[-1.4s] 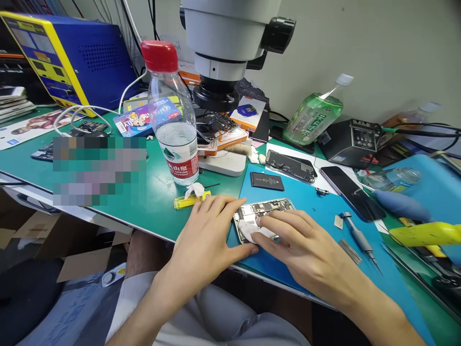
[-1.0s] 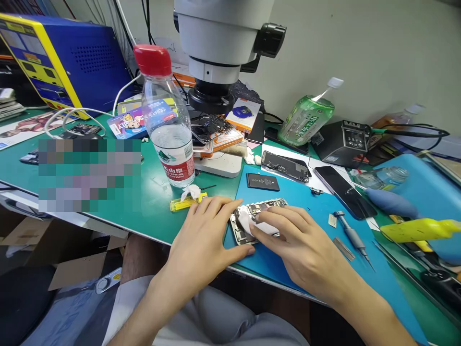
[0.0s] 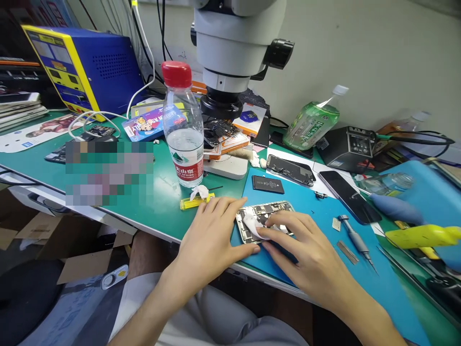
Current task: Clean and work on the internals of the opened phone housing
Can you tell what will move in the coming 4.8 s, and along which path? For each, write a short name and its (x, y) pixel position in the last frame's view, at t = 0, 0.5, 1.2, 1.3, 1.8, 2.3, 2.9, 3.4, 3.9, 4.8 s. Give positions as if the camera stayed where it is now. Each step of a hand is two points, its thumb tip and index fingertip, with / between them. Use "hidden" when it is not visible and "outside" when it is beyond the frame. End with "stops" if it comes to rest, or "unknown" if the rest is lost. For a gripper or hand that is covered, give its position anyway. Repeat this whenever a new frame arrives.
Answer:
white cleaning wipe: (256, 226) (274, 229) (260, 230) (261, 232) (259, 231) (259, 231) (261, 231) (265, 238) (261, 239) (266, 238)
left hand: (253, 244)/(247, 201) (249, 242)/(246, 209) stops
right hand: (272, 240)/(258, 233) (298, 229)/(293, 226) (271, 243)/(258, 231) (271, 245)/(256, 232) (273, 245)/(256, 233) (274, 246)/(256, 232) (279, 246)/(261, 232) (283, 249)/(264, 243) (280, 249)/(261, 242) (278, 247)/(262, 237)

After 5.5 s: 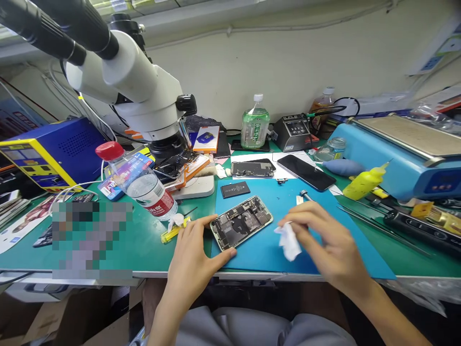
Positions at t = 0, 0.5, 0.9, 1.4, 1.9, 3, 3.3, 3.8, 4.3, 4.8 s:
opened phone housing: (241, 223) (241, 228) (248, 242) (270, 237) (265, 235) (262, 235) (264, 235) (266, 235) (273, 239) (272, 238)
white cleaning wipe: (289, 239) (314, 221) (316, 214) (309, 224) (276, 236) (278, 241) (278, 241) (313, 234) (320, 231) (316, 247)
left hand: (226, 243)/(215, 218) (230, 252)/(215, 227) (235, 276)/(226, 256) (276, 270)/(260, 271) (273, 271)/(268, 250) (267, 266)/(261, 249) (266, 267)/(261, 249) (266, 262)/(263, 240) (266, 226)/(272, 226) (268, 226)/(273, 221)
right hand: (292, 224)/(280, 228) (319, 214)/(314, 216) (319, 213)/(316, 208) (308, 230)/(307, 228) (291, 246)/(280, 245) (291, 249)/(290, 255) (292, 251)/(289, 255) (316, 221)/(306, 225) (325, 220)/(313, 225) (322, 234)/(313, 242)

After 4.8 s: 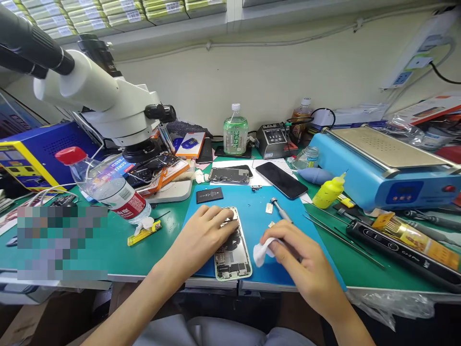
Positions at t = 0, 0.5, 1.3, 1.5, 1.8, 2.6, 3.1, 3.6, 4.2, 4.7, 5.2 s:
opened phone housing: (232, 242) (229, 243) (232, 243) (232, 243) (232, 243) (225, 238) (225, 238) (209, 230) (214, 241) (207, 241) (203, 241)
white cleaning wipe: (263, 251) (251, 261) (257, 257) (258, 258) (268, 234) (235, 249) (233, 247) (266, 236) (261, 244) (197, 244) (197, 249)
left hand: (230, 230)/(236, 225) (229, 229)/(231, 228) (235, 158)/(233, 148) (230, 156)/(229, 147) (212, 162)/(214, 162) (226, 277)/(226, 257) (226, 278)/(226, 256) (188, 265)/(206, 247) (189, 266)/(198, 229) (187, 264)/(189, 223) (187, 263)/(189, 225)
right hand: (269, 239)/(262, 246) (252, 249)/(246, 257) (260, 243)/(255, 254) (261, 242)/(256, 254) (269, 227)/(269, 235) (247, 257)/(242, 261) (240, 256)/(248, 263) (266, 226)/(266, 230) (262, 241)/(268, 243) (199, 241)/(197, 250) (207, 243)/(194, 254)

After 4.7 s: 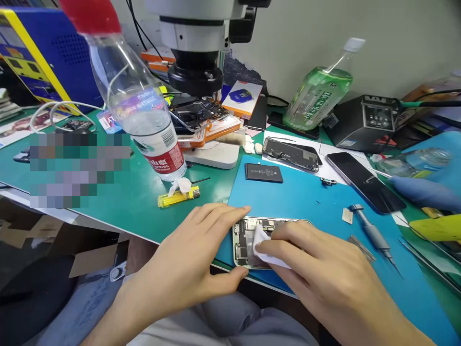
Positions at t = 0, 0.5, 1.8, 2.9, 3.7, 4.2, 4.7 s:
opened phone housing: (274, 243) (267, 241) (266, 244) stops
white cleaning wipe: (265, 247) (257, 248) (267, 258) (259, 255) (254, 259) (254, 259) (253, 251)
right hand: (273, 245)/(262, 253) (277, 248)/(253, 254) (278, 251)/(271, 255) (270, 247)/(268, 260) (270, 254)/(263, 261) (274, 257)/(271, 268) (272, 252)/(269, 263)

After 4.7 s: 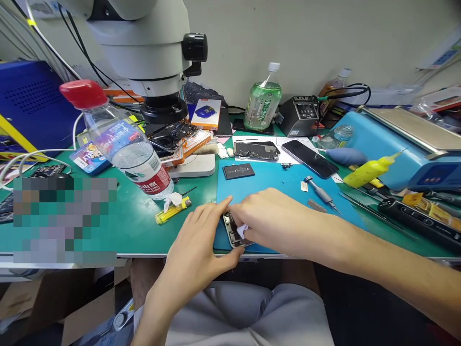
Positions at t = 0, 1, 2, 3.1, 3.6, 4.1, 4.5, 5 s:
white cleaning wipe: (243, 232) (288, 230) (238, 231) (376, 235) (320, 234) (288, 230) (289, 230) (279, 227)
left hand: (233, 242)/(233, 198) (240, 250)/(234, 198) (232, 242)/(230, 195) (242, 240)/(235, 209) stops
right hand: (257, 227)/(256, 235) (291, 228)/(287, 227) (248, 241)/(234, 242) (372, 219)/(360, 226) (328, 233)/(320, 228) (304, 233)/(287, 222) (300, 230)/(282, 220) (297, 233)/(279, 225)

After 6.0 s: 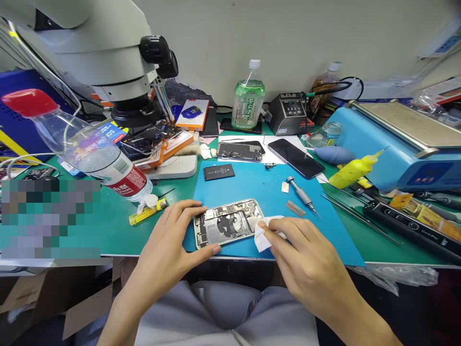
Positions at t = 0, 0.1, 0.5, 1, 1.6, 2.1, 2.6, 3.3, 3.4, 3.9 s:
white cleaning wipe: (264, 234) (257, 229) (306, 226) (266, 234) (263, 235) (261, 233) (254, 224) (255, 231) (259, 232) (264, 232)
right hand: (271, 233)/(256, 226) (270, 234)/(254, 227) (312, 224)/(303, 224) (279, 238)/(263, 226) (275, 239)/(258, 228) (272, 237)/(255, 226) (266, 230)/(252, 218) (268, 239)/(252, 230) (269, 238)/(254, 229) (277, 237)/(263, 228)

